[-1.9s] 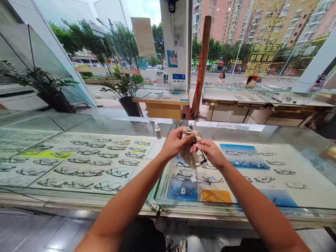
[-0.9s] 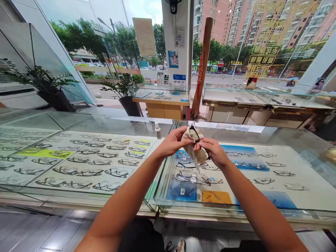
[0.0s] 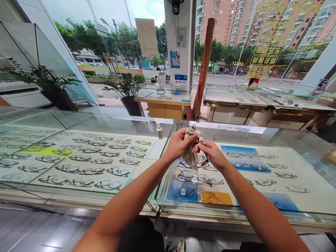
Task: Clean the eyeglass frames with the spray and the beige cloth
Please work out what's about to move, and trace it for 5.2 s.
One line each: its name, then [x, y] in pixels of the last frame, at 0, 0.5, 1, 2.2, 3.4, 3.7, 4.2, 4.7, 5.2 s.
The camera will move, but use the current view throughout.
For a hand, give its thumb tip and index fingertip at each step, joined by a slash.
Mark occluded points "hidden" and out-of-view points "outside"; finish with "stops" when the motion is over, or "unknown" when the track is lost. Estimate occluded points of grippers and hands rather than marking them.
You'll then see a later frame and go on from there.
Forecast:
black half-rim eyeglasses: [198, 142] [210, 137] [208, 138] [206, 138] [207, 138] [206, 138] [206, 137] [211, 133] [207, 133]
beige cleaning cloth: [191, 146] [191, 146] [198, 151] [197, 153] [198, 153] [196, 156] [196, 154] [183, 143] [172, 144]
left hand: [200, 136]/[194, 138] [194, 129]/[194, 133] [203, 138]/[200, 145] [205, 147]/[206, 144] [205, 150]/[203, 151] [207, 145]/[209, 144] [206, 148]/[208, 146] [184, 123]/[184, 132] [175, 140]/[174, 139]
right hand: [198, 144]/[195, 152] [211, 132]/[207, 138] [210, 132]/[206, 136] [205, 135]/[202, 140] [207, 135]/[201, 138] [204, 138]/[197, 140] [205, 138]/[201, 138] [214, 131]/[208, 131] [211, 133]/[208, 137]

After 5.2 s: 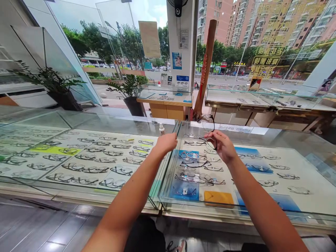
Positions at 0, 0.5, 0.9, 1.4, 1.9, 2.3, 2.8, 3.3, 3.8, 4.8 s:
black half-rim eyeglasses: [209, 133] [204, 140] [202, 138] [200, 130] [201, 118] [207, 98] stops
beige cleaning cloth: [177, 140] [167, 138] stops
left hand: [177, 140]/[177, 139] [202, 144]/[199, 126] [202, 142]/[196, 125] [198, 133]/[186, 122] [197, 123]/[183, 109] [202, 105]/[186, 86] [196, 111]/[186, 96] [193, 109]/[186, 93] [196, 109]/[186, 94] [196, 105]/[186, 94]
right hand: [213, 133]/[210, 137] [206, 141]/[205, 148] [209, 137]/[205, 140] [204, 139]/[213, 127] [208, 128]/[219, 117] [216, 109]/[227, 96] [218, 111]/[226, 97] [219, 111]/[228, 99] [220, 110]/[230, 99] [223, 108]/[229, 96]

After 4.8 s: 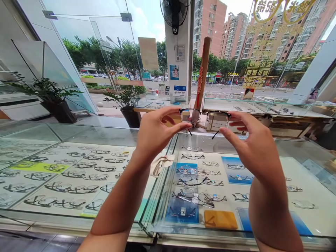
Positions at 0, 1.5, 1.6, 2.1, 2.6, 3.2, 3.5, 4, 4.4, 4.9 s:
black half-rim eyeglasses: [204, 118] [202, 109] [202, 109] [202, 110] [202, 113] [207, 125] [209, 126] [211, 129] [211, 128] [209, 124]
left hand: [194, 124]/[183, 112] [194, 118]/[179, 99] [194, 119]/[178, 100] [192, 119]/[176, 97] [195, 120]/[180, 101] [204, 130]/[198, 110] [203, 131]/[199, 110] [205, 135]/[201, 111] [206, 135]/[201, 111] [199, 122]/[193, 110]
right hand: [221, 127]/[226, 114] [220, 123]/[224, 106] [219, 123]/[224, 106] [235, 111]/[227, 108] [231, 112]/[226, 108] [214, 125]/[214, 126] [212, 127]/[212, 129] [213, 129]/[217, 133] [212, 129]/[213, 132] [210, 125]/[212, 127]

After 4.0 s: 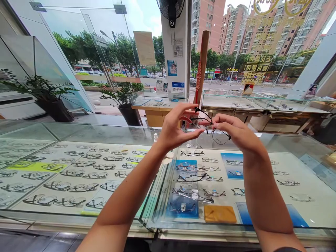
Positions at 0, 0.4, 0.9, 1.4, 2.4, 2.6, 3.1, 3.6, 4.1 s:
black half-rim eyeglasses: [210, 125] [209, 124] [208, 120] [199, 116] [189, 157] [189, 158] [190, 159] stops
left hand: [204, 131]/[200, 107] [204, 132]/[199, 107] [198, 119]/[191, 106] [203, 121]/[200, 126] [190, 156]/[191, 157] [190, 157]/[191, 158] [197, 170]/[195, 167] [193, 194]/[197, 187] [192, 178]/[192, 176]
right hand: [212, 125]/[215, 130] [211, 126]/[211, 128] [209, 122]/[211, 123] [201, 123]/[197, 122] [202, 126]/[212, 138] [201, 127]/[211, 139] [199, 129]/[209, 139] [200, 128]/[212, 138] [205, 126]/[214, 138]

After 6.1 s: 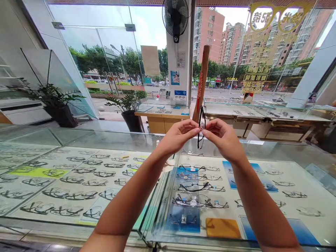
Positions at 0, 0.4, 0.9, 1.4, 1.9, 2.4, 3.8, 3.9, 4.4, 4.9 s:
black thin-rim eyeglasses: [201, 127] [201, 127] [200, 126] [201, 126] [201, 126] [201, 127] [198, 130] [197, 129] [200, 127] [197, 121]
left hand: [202, 130]/[199, 132] [203, 130]/[198, 132] [202, 129]/[198, 130] [200, 127]/[197, 130] [201, 129]/[198, 131] [202, 129]/[198, 131] [199, 132]/[194, 134] [198, 130]/[194, 133] [201, 129]/[197, 130] [198, 124]/[194, 126]
right hand: [201, 131]/[206, 130] [203, 130]/[207, 129] [204, 131]/[207, 128] [203, 132]/[207, 129] [205, 133]/[209, 131] [203, 134]/[209, 131] [218, 125]/[217, 127] [214, 127]/[214, 129] [208, 130]/[215, 134] [208, 136]/[207, 136]

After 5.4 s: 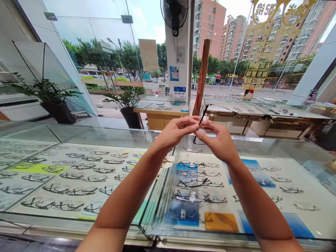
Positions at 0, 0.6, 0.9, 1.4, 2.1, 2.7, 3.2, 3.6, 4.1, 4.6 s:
black thin-rim eyeglasses: [201, 124] [210, 130] [213, 141] [199, 150] [191, 159] [198, 151] stops
small spray bottle: hidden hidden [159, 146] [179, 155] [181, 158] [184, 160] [185, 162] [170, 146] [155, 145] hidden
left hand: [200, 127]/[199, 128] [162, 127]/[154, 118] [167, 145]/[160, 142] [179, 143]/[183, 155] [183, 148]/[183, 160] [190, 154]/[183, 166] [194, 159]/[185, 167] [173, 140]/[173, 148] [160, 146]/[159, 145] [156, 140]/[150, 134]
right hand: [196, 132]/[195, 127] [207, 132]/[203, 135] [210, 143]/[206, 144] [197, 151]/[194, 155] [187, 161]/[183, 167] [196, 152]/[192, 157] stops

